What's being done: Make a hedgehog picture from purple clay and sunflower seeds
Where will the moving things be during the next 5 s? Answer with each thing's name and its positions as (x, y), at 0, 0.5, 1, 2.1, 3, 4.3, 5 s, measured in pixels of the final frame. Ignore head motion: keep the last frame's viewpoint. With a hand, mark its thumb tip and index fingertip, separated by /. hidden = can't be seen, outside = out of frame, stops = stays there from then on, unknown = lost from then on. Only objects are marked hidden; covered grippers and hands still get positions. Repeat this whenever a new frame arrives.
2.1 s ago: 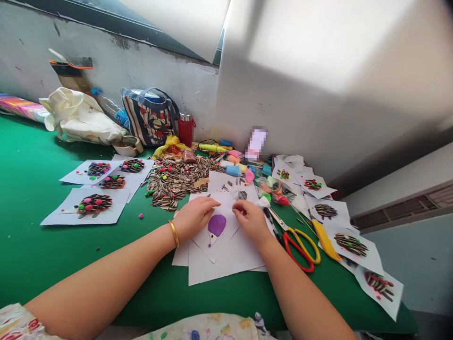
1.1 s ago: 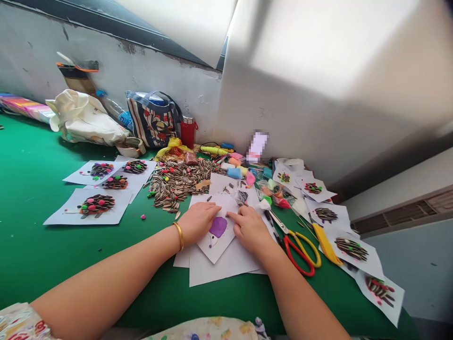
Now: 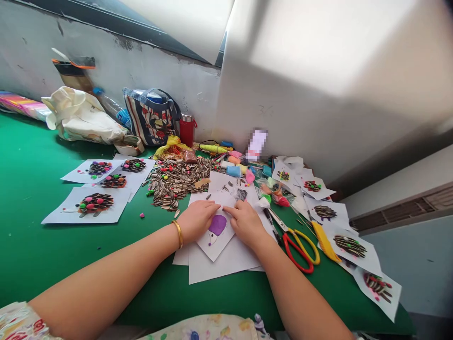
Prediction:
white card with purple clay hedgehog: (216, 227) (217, 227) (217, 227) (216, 228) (216, 227) (224, 237) (223, 236)
left hand: (212, 214)/(221, 208) (213, 214)/(222, 208) (214, 213)/(222, 208) (224, 221)/(227, 211) (220, 214)/(222, 206) (217, 217)/(223, 213) (218, 218)/(222, 216)
right hand: (234, 216)/(223, 208) (237, 215)/(227, 203) (237, 218)/(225, 210) (236, 218)/(227, 209) (238, 212)/(231, 206) (249, 212)/(248, 209) (242, 218)/(233, 212)

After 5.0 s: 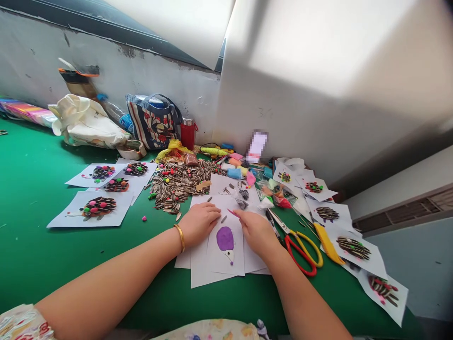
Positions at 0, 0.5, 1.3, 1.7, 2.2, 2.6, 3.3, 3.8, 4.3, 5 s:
pink plastic clay knife: (233, 212) (232, 221) (236, 223) (244, 216) hidden hidden hidden hidden hidden hidden
right hand: (243, 220)/(234, 214) (238, 225)/(232, 222) (243, 225)/(239, 225) (246, 218)/(241, 213) (234, 221)/(229, 220) (230, 220)/(225, 217) (231, 218)/(229, 219) (231, 218)/(229, 218) (231, 218)/(228, 217) (233, 215)/(230, 215)

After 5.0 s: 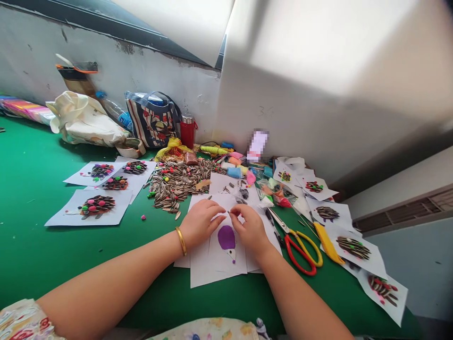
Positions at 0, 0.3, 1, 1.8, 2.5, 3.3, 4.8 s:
left hand: (224, 218)/(226, 214) (229, 217)/(227, 216) (229, 214)/(228, 223) (223, 216)/(223, 220) stops
right hand: (233, 215)/(230, 214) (231, 216)/(224, 215) (227, 222)/(221, 210) (234, 215)/(230, 213) (229, 219)/(227, 218) (239, 221)/(228, 215) (239, 222)/(227, 220)

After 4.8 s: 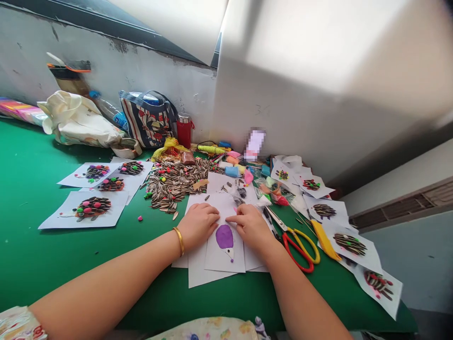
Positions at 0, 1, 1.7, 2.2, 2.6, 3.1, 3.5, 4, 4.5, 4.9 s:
right hand: (236, 221)/(225, 219) (233, 217)/(222, 205) (231, 216)/(220, 211) (243, 210)/(241, 209) (246, 215)/(246, 218) (233, 212)/(228, 210) (233, 213)/(228, 212) (236, 216)/(232, 217) (245, 212)/(240, 211) (233, 211)/(228, 206)

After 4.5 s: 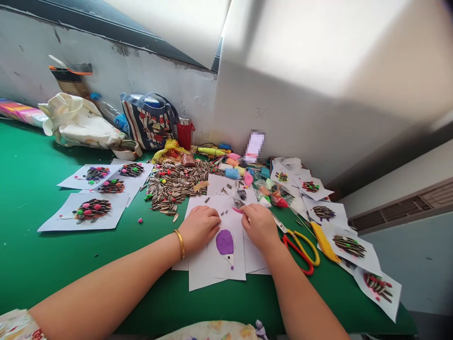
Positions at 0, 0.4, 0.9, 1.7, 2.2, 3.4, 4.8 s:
small gray clay piece: (226, 211) (226, 211) (231, 220) (233, 237) stops
right hand: (246, 214)/(241, 213) (233, 213)/(229, 208) (234, 220)/(232, 220) (237, 238)/(234, 238) (242, 240)/(233, 233) (245, 244)/(232, 233) (240, 246)/(231, 235)

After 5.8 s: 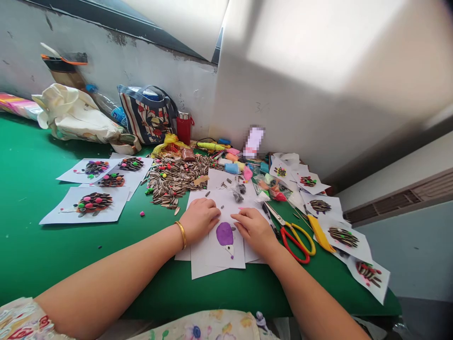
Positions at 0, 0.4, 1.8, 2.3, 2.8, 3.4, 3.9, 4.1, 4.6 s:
small gray clay piece: (222, 207) (223, 205) (227, 231) (228, 230) (229, 228) (230, 226) (230, 226) hidden hidden
left hand: (218, 219)/(219, 218) (217, 219)/(217, 211) (210, 205)/(208, 207) (209, 204)/(208, 207) (208, 203)/(207, 207) (207, 203)/(208, 204) (223, 221)/(225, 222) (227, 231)/(233, 228) (226, 234)/(233, 231)
right hand: (237, 222)/(229, 215) (225, 205)/(222, 205) (229, 233)/(225, 232) (235, 235)/(226, 229) (236, 233)/(226, 227) (243, 225)/(235, 215) (252, 212)/(250, 216) (252, 210)/(250, 213) (249, 211)/(246, 214)

